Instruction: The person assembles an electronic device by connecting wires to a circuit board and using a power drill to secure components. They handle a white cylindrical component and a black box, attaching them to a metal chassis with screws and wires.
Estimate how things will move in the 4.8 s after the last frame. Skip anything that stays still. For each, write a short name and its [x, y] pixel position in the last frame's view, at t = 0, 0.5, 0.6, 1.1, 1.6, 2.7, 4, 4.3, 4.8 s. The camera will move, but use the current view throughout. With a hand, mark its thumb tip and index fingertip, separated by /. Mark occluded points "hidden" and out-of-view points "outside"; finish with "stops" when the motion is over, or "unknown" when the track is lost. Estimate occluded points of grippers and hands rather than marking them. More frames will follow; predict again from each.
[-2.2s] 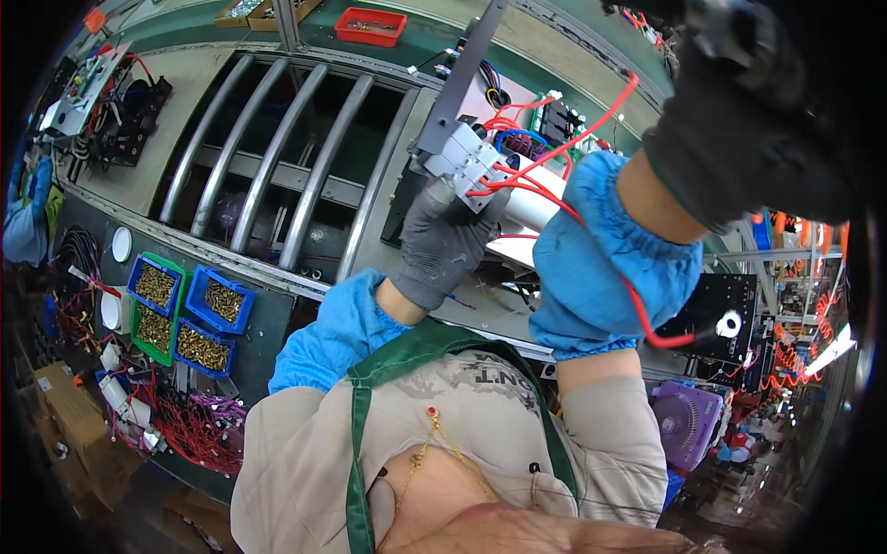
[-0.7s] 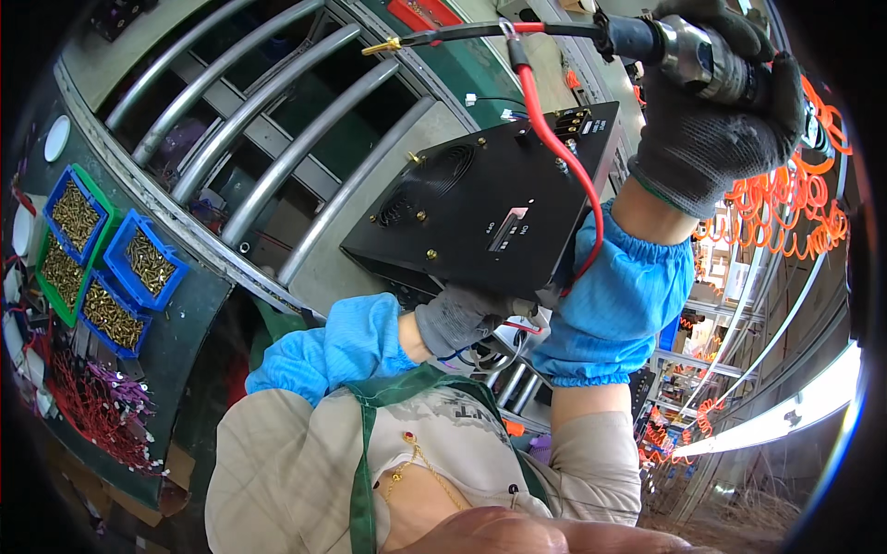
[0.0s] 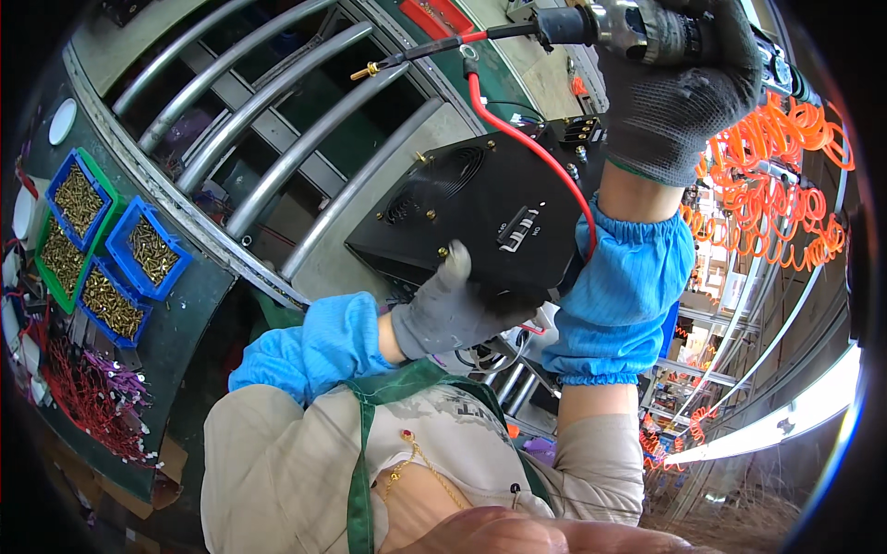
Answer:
pneumatic screwdriver: [644, 30] [720, 156] [721, 175] [677, 89] [642, 47] [453, 50] [621, 78] [618, 80] [581, 33]
brass screw: [363, 72] [474, 105] [491, 87] [410, 101] [404, 150] [548, 213] [549, 216] hidden hidden
left hand: [484, 258]/[537, 251] [487, 236]/[537, 227] [488, 240]/[541, 231] [515, 317]/[539, 299] [530, 309]/[553, 295] [534, 323]/[553, 301] [533, 325]/[551, 301] [378, 268]/[390, 252] [91, 194]/[94, 199]
right hand: [734, 15]/[716, 9] [802, 182]/[788, 148] [795, 205]/[785, 175] [772, 99]/[746, 65] [762, 24]/outside [379, 22]/[422, 33] [660, 38]/[598, 5] [672, 13]/[627, 3] outside

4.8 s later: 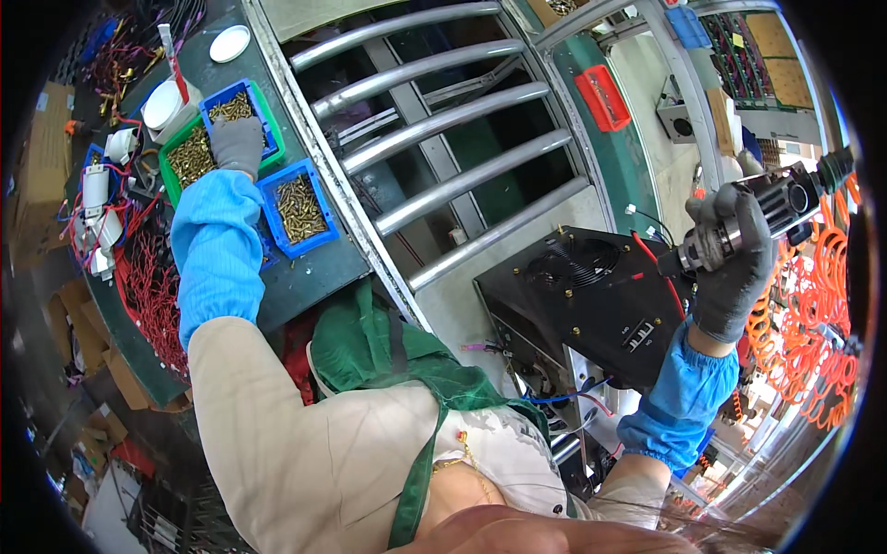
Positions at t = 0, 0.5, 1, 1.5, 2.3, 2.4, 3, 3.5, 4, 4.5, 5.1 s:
pneumatic screwdriver: [735, 229] [752, 237] [757, 282] [762, 294] [764, 391] [759, 392] [750, 384] [768, 362] [756, 320] [775, 313] [685, 260]
brass screw: hidden hidden hidden hidden [585, 305] [593, 314] [594, 321] [619, 298] [600, 262] [633, 315] [635, 347]
left hand: [250, 127]/[250, 132] [248, 120]/[246, 125] [250, 121]/[247, 120] [242, 109]/[242, 107] [577, 315]/[588, 296] [582, 325]/[592, 307] [588, 330]/[597, 318] [611, 311]/[618, 302] [610, 325]/[643, 345] [613, 325]/[646, 335] [618, 326]/[645, 334]
right hand: [750, 210]/[736, 185] [767, 224]/[755, 188] [786, 271]/[779, 229] [796, 289]/[789, 252] [798, 408]/[812, 363] [793, 413]/[812, 368] [787, 404]/[812, 346] [807, 389]/[824, 343] [800, 344]/[799, 308] [820, 304]/[810, 241] [704, 211]/[685, 159]

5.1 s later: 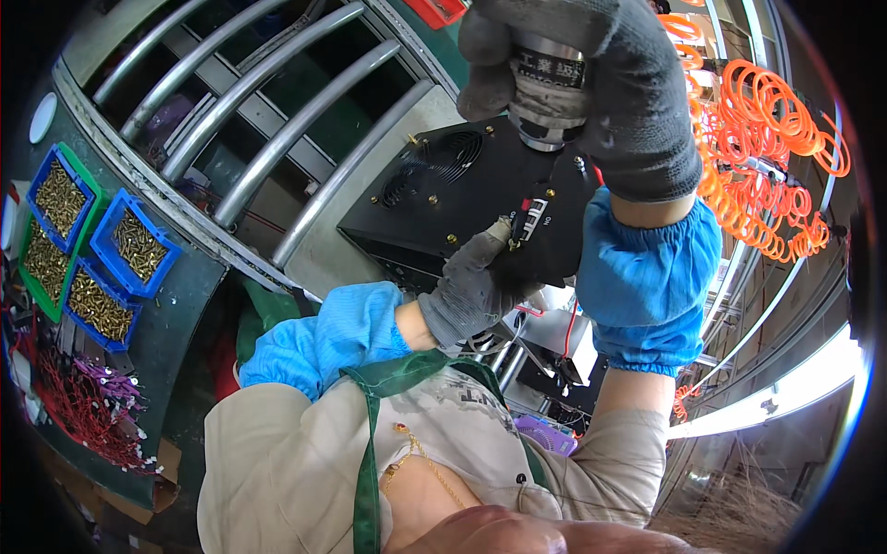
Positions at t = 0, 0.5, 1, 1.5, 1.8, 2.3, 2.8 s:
pneumatic screwdriver: [549, 76] [523, 84] [472, 90] [448, 99] [440, 102] [438, 112] [435, 109]
brass screw: [513, 245] [521, 245] [517, 251] [521, 253] [522, 253] [532, 261] [542, 269]
left hand: [504, 220]/[543, 218] [505, 224]/[551, 220] [502, 230]/[537, 224] [502, 224]/[541, 224] [500, 224]/[541, 223] [504, 233]/[539, 229] [499, 230]/[543, 236]
right hand: outside outside [405, 11]/[422, 40] [380, 40]/[400, 73] [361, 53]/[397, 81] [378, 86]/[392, 97] [368, 121]/[379, 115]

